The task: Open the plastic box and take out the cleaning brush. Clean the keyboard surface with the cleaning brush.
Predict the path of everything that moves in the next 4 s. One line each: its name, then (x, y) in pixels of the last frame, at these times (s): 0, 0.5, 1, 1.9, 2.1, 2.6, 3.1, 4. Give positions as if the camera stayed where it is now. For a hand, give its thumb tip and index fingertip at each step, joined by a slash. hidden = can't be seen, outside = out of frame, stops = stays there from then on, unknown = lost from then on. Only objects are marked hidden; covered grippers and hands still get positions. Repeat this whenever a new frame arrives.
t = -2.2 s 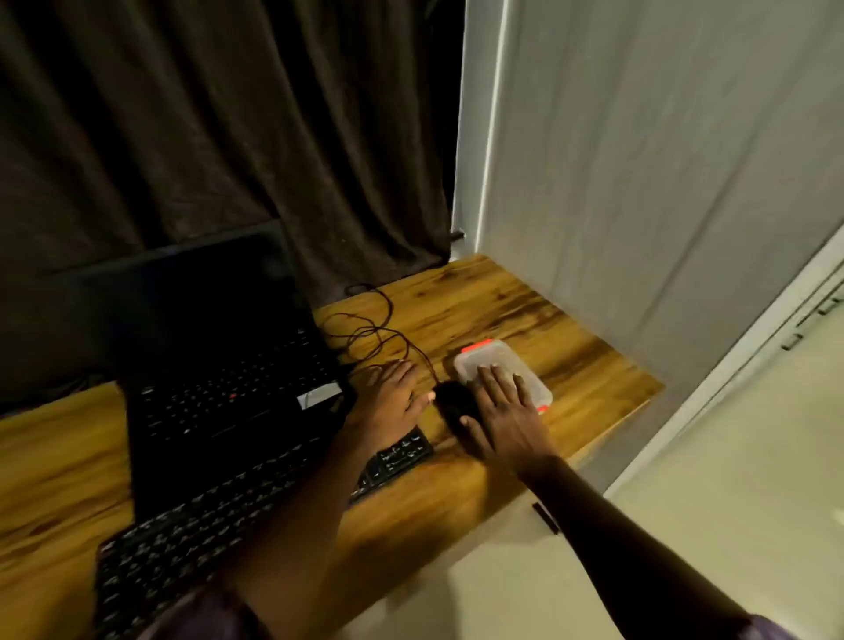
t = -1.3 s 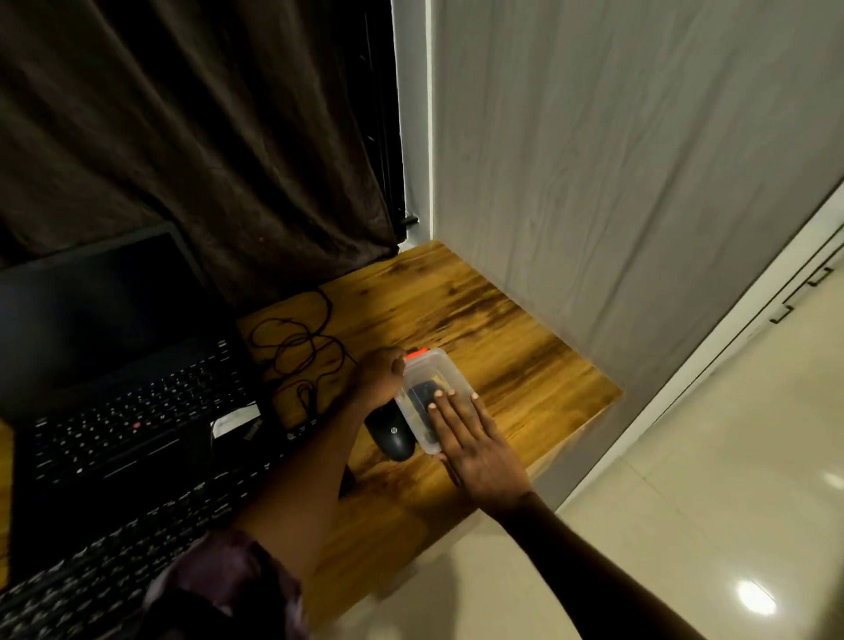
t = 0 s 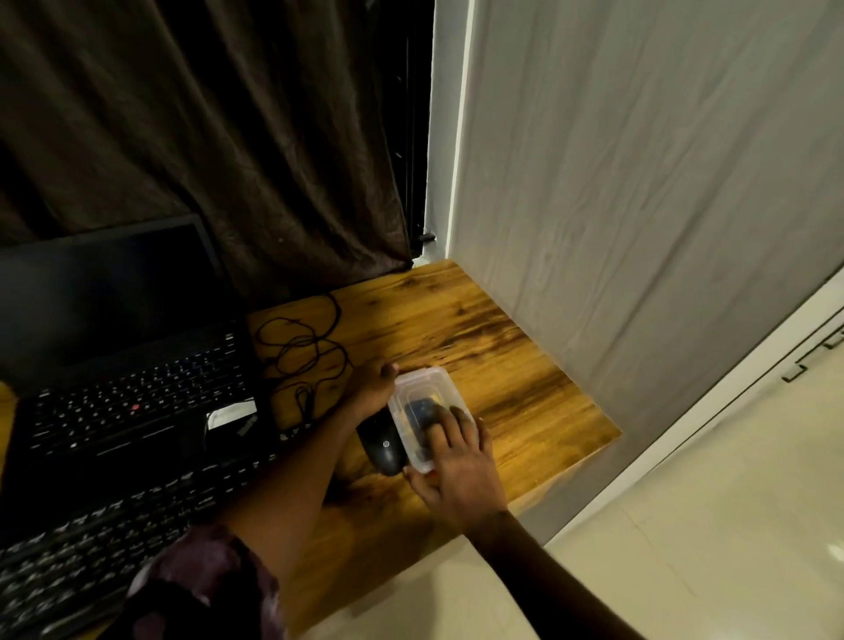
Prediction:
clear plastic box with orange latches: (431, 417) (427, 413) (454, 412) (451, 417) (452, 417) (442, 429) (448, 393) (448, 393)
black cleaning brush: (423, 417) (423, 417) (423, 417) (431, 432) (431, 432) (427, 399) (368, 399) (94, 484)
left hand: (393, 364)/(392, 381) (394, 362)/(401, 373) (429, 397)/(424, 397) (421, 448)/(434, 396) (423, 451)/(432, 399) (427, 412)/(432, 362) (380, 413)/(355, 356) (151, 490)/(151, 447)
right hand: (408, 469)/(431, 434) (429, 437)/(441, 392) (538, 400)/(506, 393) (518, 407)/(531, 396) (500, 405)/(511, 387) (463, 406)/(460, 384) (380, 396)/(373, 381) (161, 463)/(160, 469)

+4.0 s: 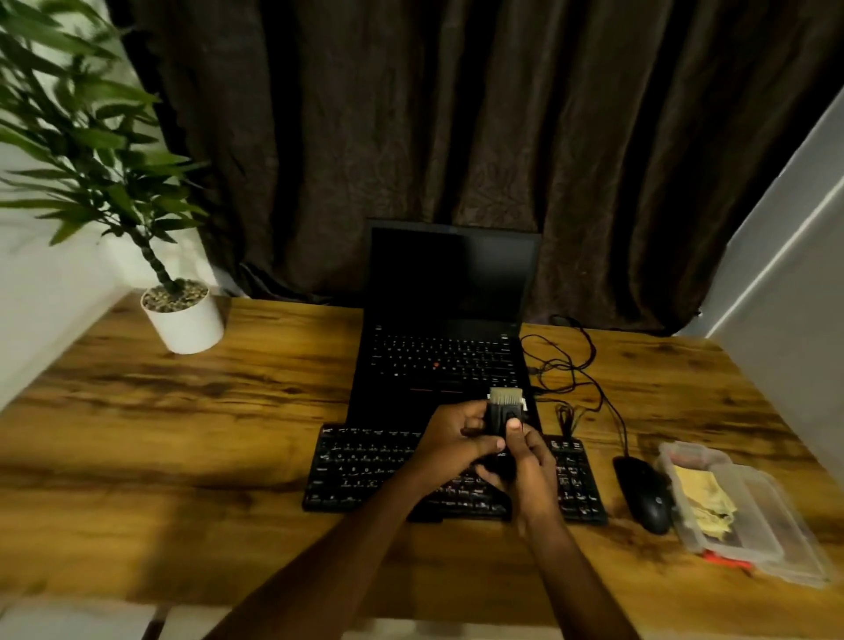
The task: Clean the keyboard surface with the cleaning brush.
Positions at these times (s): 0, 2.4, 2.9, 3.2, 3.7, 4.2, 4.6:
black cleaning brush: (504, 422) (304, 407) (307, 407) (285, 412) (295, 410) (300, 414) (324, 410)
right hand: (511, 425)/(496, 428) (338, 406)/(328, 380) (339, 407)/(326, 378) (315, 410)/(305, 382) (324, 405)/(316, 380) (335, 411)/(323, 385) (359, 411)/(344, 385)

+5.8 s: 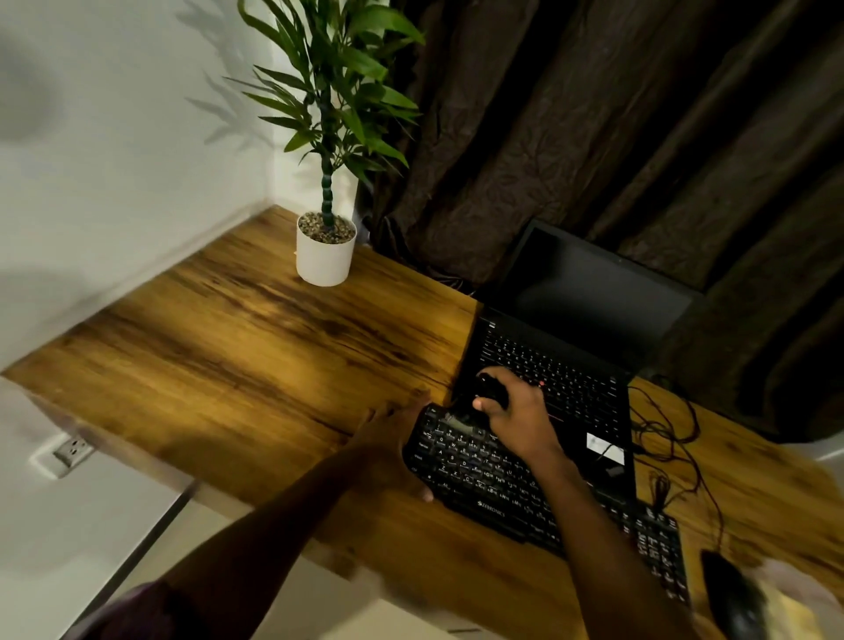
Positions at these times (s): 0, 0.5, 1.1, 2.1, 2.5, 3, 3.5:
black cleaning brush: (483, 399) (479, 398) (477, 396) (449, 393) (490, 399) (510, 410) (525, 419)
right hand: (480, 403)/(477, 376) (478, 405)/(476, 378) (474, 404)/(471, 377) (447, 399)/(445, 368) (486, 407)/(480, 375) (506, 417)/(501, 388) (520, 424)/(517, 392)

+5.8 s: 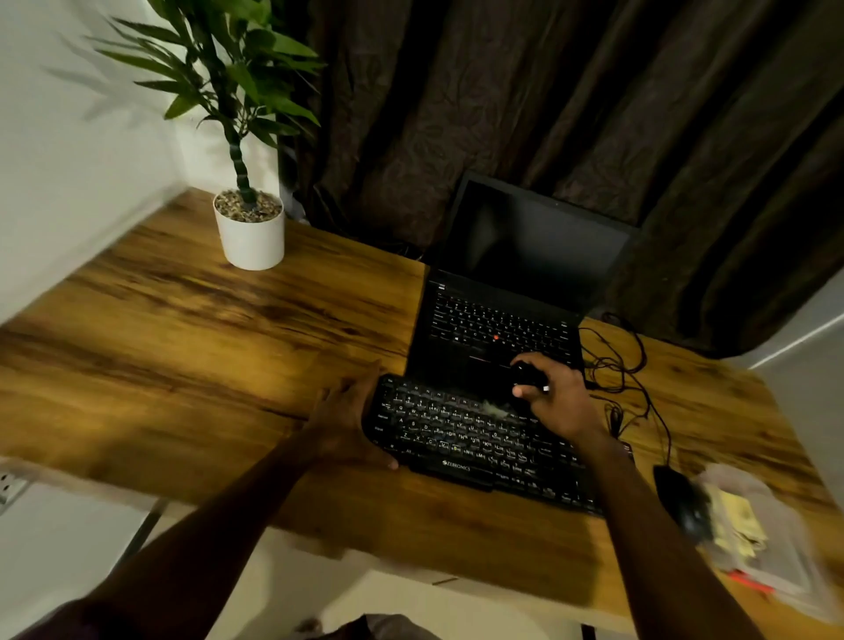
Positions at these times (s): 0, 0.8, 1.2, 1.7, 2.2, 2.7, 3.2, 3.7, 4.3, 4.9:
black cleaning brush: (518, 388) (536, 394) (556, 400) (569, 400) (582, 406) (566, 403) (532, 395) (530, 394) (518, 389) (546, 406)
right hand: (518, 393)/(511, 367) (534, 401)/(528, 373) (559, 409)/(552, 383) (570, 408)/(563, 382) (585, 413)/(577, 384) (570, 413)/(563, 388) (536, 405)/(524, 376) (530, 399)/(526, 373) (521, 394)/(513, 370) (549, 414)/(540, 387)

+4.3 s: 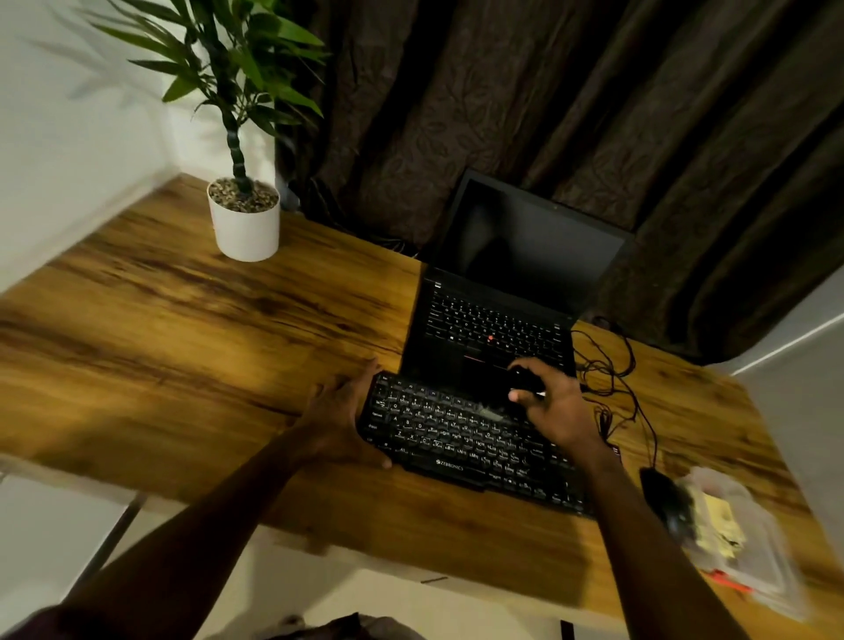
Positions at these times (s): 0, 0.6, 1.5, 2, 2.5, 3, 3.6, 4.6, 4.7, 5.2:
black cleaning brush: (513, 391) (540, 408) (531, 412) (528, 409) (527, 408) (519, 406) (491, 399) (483, 393) (464, 389) (472, 384)
right hand: (516, 395)/(509, 371) (542, 416)/(535, 389) (535, 421)/(527, 391) (533, 418)/(524, 390) (531, 417)/(523, 388) (521, 414)/(512, 384) (494, 407)/(488, 376) (482, 404)/(478, 371) (462, 397)/(460, 363) (467, 397)/(463, 365)

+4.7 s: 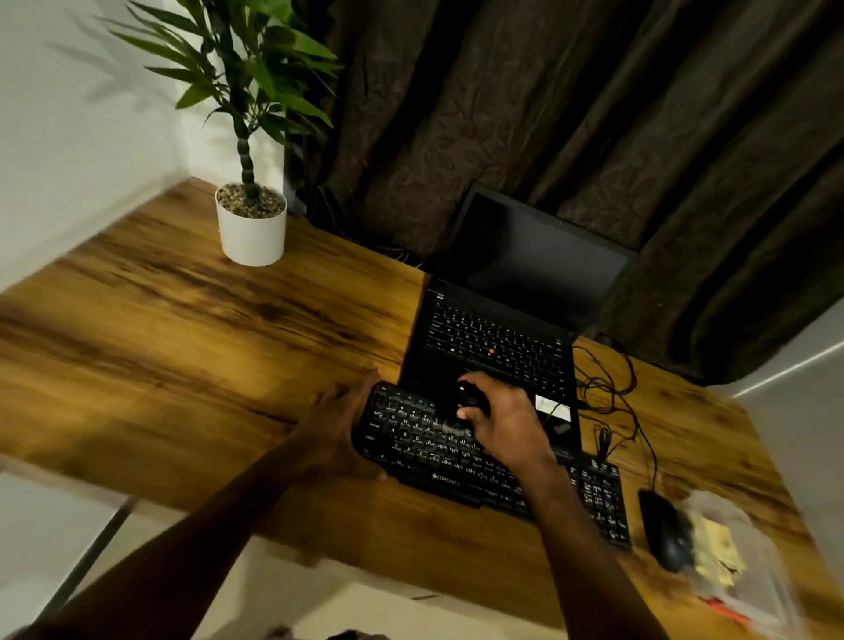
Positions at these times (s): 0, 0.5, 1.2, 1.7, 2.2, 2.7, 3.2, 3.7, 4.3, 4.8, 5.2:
black cleaning brush: (463, 402) (471, 399) (435, 391) (431, 388) (424, 390) (420, 388) (417, 386) (410, 383) (429, 389) (487, 409) (486, 406)
left hand: (388, 478)/(374, 367) (397, 468)/(377, 381) (363, 426)/(373, 401) (360, 421)/(369, 401) (360, 418)/(370, 401) stops
right hand: (461, 411)/(460, 377) (466, 411)/(463, 378) (433, 399)/(431, 366) (428, 396)/(425, 364) (426, 396)/(423, 362) (420, 394)/(417, 360) (415, 395)/(412, 361) (407, 390)/(406, 353) (426, 398)/(421, 363) (491, 421)/(481, 390) (487, 416)/(478, 386)

